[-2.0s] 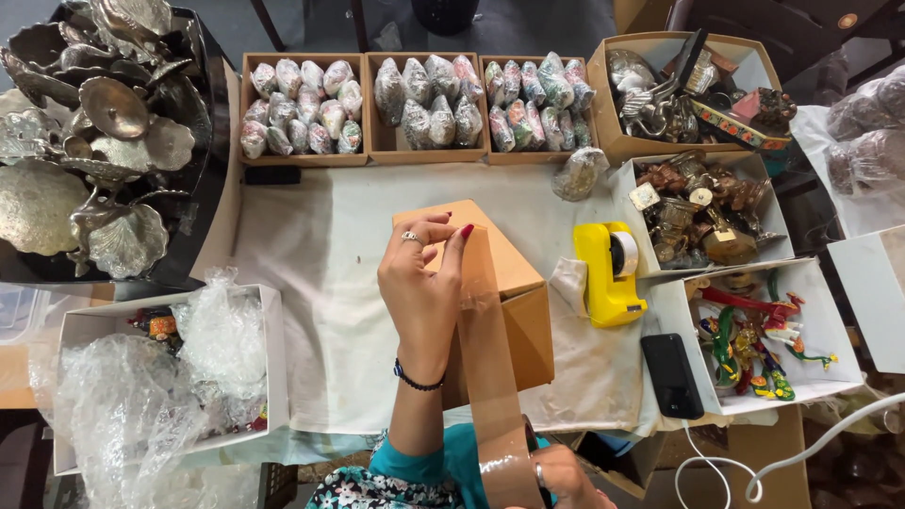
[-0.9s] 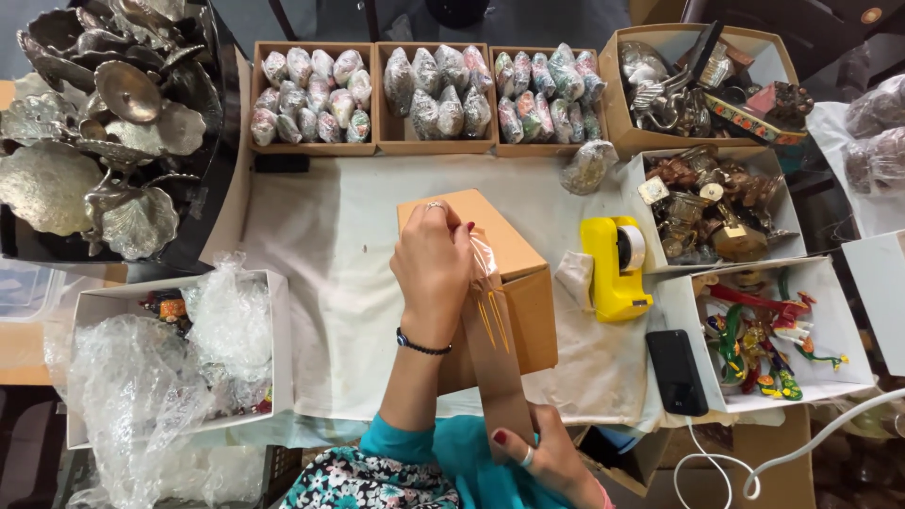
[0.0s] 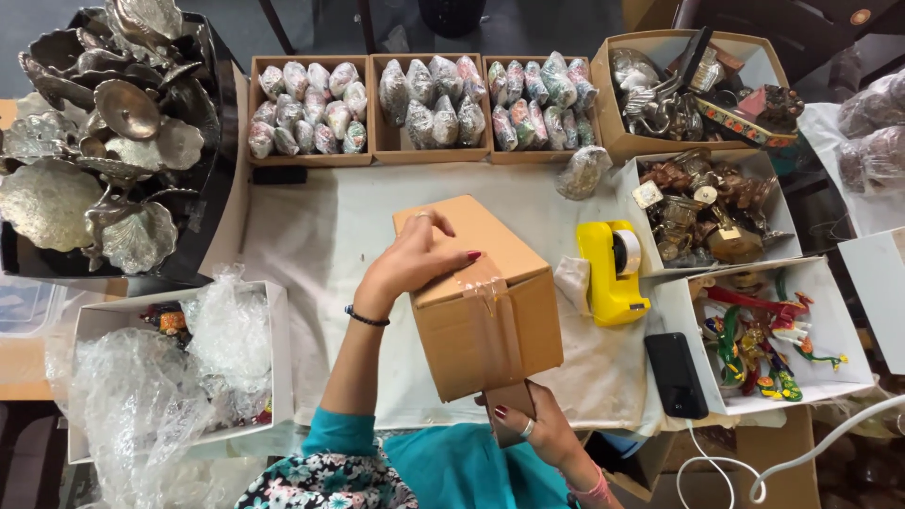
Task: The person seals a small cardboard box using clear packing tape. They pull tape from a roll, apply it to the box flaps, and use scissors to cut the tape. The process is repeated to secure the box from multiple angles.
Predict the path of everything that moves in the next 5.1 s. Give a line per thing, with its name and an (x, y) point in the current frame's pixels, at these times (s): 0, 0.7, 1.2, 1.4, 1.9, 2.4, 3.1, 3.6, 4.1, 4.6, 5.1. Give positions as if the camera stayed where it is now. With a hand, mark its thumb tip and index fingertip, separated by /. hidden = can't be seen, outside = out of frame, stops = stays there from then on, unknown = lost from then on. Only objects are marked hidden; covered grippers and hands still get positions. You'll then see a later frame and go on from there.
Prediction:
small brown cardboard box: (478, 297) (477, 286) (473, 270) (469, 242) (464, 207) (466, 208) (469, 200) (463, 235) (480, 261) stops
roll of brown packing tape: (511, 413) (507, 399) (504, 366) (504, 349) (476, 297) (485, 313) (479, 293) (485, 318) (514, 360) (499, 333) (496, 333)
left hand: (472, 254)/(445, 240) (470, 263)/(491, 238) (503, 247)/(468, 200) (496, 202)/(447, 181) (482, 148)/(433, 151) (477, 149)/(431, 158) (470, 129)/(447, 144) (367, 183)/(406, 194) (391, 215)/(418, 207) (510, 247)/(502, 195) (505, 268)/(505, 188)
right hand: (504, 413)/(489, 389) (496, 395)/(489, 386) (494, 357)/(483, 349) (501, 358)/(498, 353) (476, 304)/(474, 304) (481, 302)/(478, 315) (473, 278)/(472, 298) (477, 303)/(472, 307) (511, 334)/(494, 345) (498, 337)/(475, 334) (498, 313)/(480, 321)

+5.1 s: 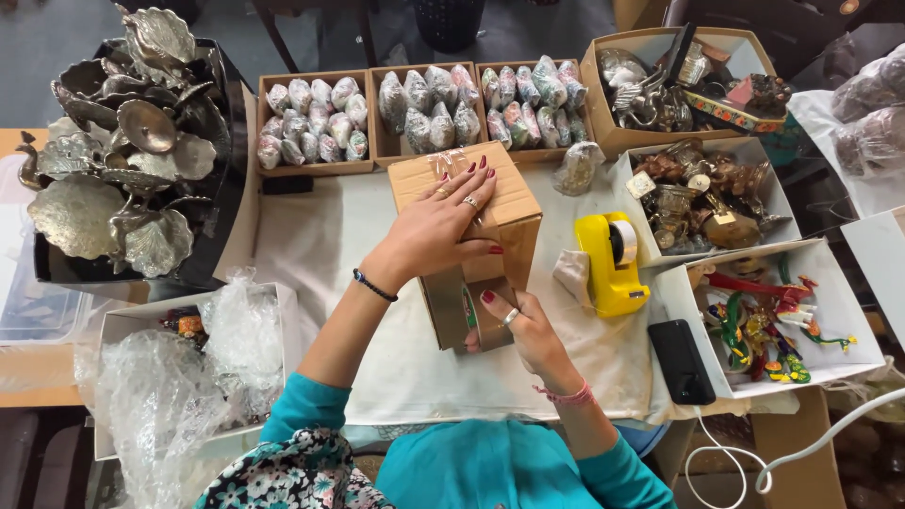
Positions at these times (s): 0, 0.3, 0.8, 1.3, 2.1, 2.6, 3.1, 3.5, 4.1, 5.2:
roll of brown packing tape: (489, 314) (487, 319) (489, 313) (494, 323) (490, 322) (495, 313) (499, 316) (501, 312) (503, 307) (510, 323)
left hand: (494, 251)/(490, 174) (492, 250)/(487, 174) (493, 248)/(488, 174) (499, 265)/(468, 195) (495, 208)/(470, 145) (486, 173)/(453, 130) (514, 247)/(489, 170) (503, 245)/(479, 169) (499, 254)/(479, 167) (466, 269)/(462, 215)
right hand: (489, 294)/(474, 304) (487, 315)/(470, 319) (491, 317)/(476, 325) (489, 327)/(481, 329) (486, 319)/(479, 328) (494, 312)/(489, 317) (500, 314)/(496, 320) (502, 311)/(496, 316) (502, 306)/(495, 310) (512, 323)/(505, 324)

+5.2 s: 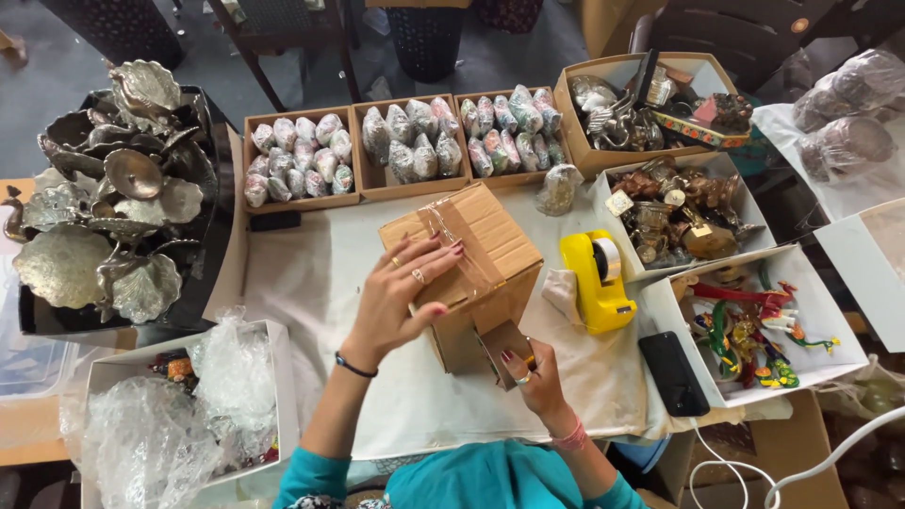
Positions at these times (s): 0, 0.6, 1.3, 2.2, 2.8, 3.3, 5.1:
small brown cardboard box: (464, 274) (469, 274) (455, 276) (455, 276) (455, 276) (446, 268) (454, 268)
roll of brown packing tape: (505, 353) (505, 359) (502, 356) (483, 363) (474, 370) (472, 355) (476, 360)
left hand: (458, 305)/(452, 251) (459, 219)/(457, 191) (437, 343)/(423, 340) (474, 356)/(444, 330) (470, 360)/(459, 337) (447, 325)/(458, 322) (459, 326)/(463, 328)
right hand: (506, 354)/(500, 355) (506, 358)/(495, 363) (502, 353)/(498, 360) (525, 308)/(555, 267) (486, 282)/(483, 253) (478, 270)/(481, 243) unknown

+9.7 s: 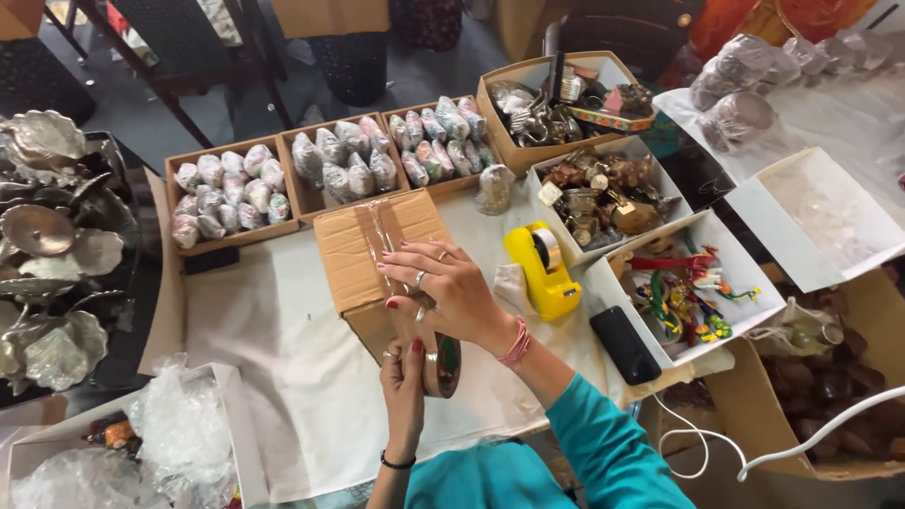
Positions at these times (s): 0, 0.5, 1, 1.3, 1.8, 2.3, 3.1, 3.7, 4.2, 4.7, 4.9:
roll of brown packing tape: (441, 365) (444, 366) (446, 359) (443, 345) (454, 343) (429, 342) (417, 349) (425, 352) (423, 354) (423, 348) (425, 344)
left hand: (414, 346)/(421, 340) (418, 341)/(425, 338) (421, 333)/(428, 331) (419, 329)/(416, 316) (442, 328)/(446, 318) (420, 322)/(414, 311) (400, 322)/(407, 323) (401, 330)/(411, 334) (401, 330)/(407, 326) (402, 325)/(407, 322) (405, 324)/(408, 318)
right hand: (391, 303)/(383, 267) (603, 205)/(617, 163) (463, 282)/(473, 218) (410, 270)/(387, 248) (424, 296)/(395, 255) (402, 290)/(379, 254) (529, 223)/(543, 185) (384, 304)/(378, 262) (665, 170)/(618, 119) (394, 311)/(397, 261) (395, 299)/(396, 256)

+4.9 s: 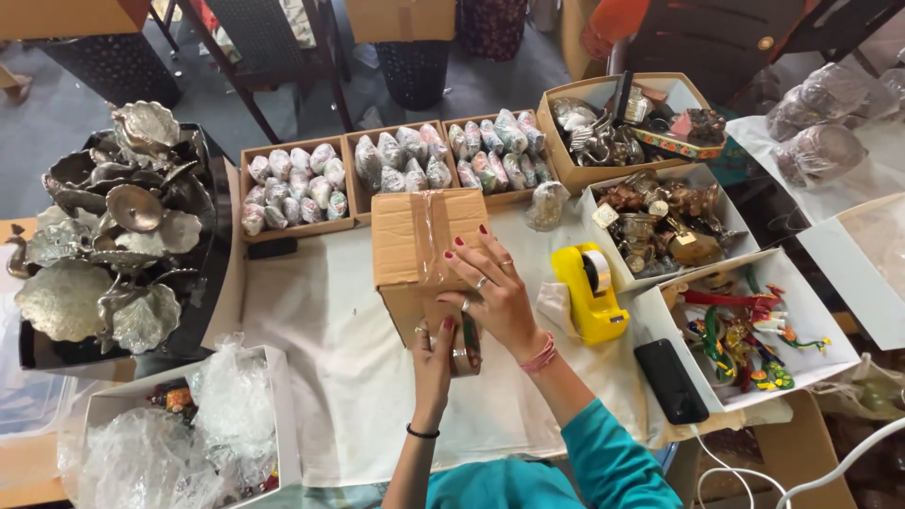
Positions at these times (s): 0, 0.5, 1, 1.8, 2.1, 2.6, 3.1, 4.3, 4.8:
left hand: (447, 322)/(450, 317) (443, 322)/(448, 317) (445, 327)/(449, 323) (450, 339)/(449, 331) stops
right hand: (442, 297)/(449, 255) (429, 302)/(450, 257) (419, 306)/(437, 251) (384, 229)/(407, 158) (382, 215)/(399, 135) (395, 211)/(408, 192) (688, 100)/(636, 117) (490, 208)/(470, 204) (570, 166)/(547, 176)

